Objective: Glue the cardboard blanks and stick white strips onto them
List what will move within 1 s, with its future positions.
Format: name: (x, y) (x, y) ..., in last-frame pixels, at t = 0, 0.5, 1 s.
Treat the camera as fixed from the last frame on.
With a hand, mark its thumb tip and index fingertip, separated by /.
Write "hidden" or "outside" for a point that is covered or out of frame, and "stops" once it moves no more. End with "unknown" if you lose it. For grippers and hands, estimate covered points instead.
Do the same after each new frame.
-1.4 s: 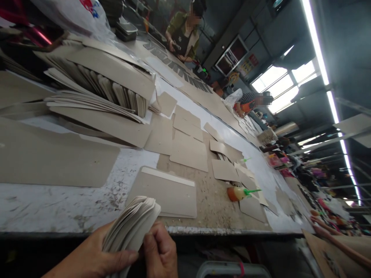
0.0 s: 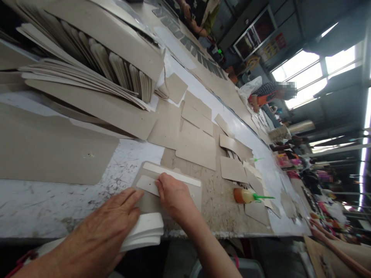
left hand: (115, 236)/(136, 222) (119, 239)/(139, 218) (129, 233)/(144, 217)

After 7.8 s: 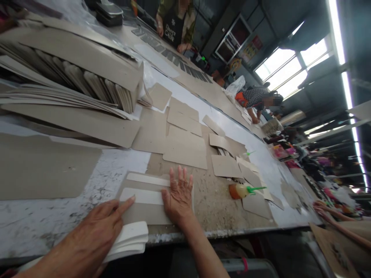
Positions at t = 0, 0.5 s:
left hand: (111, 249)/(127, 229) (104, 250)/(119, 229)

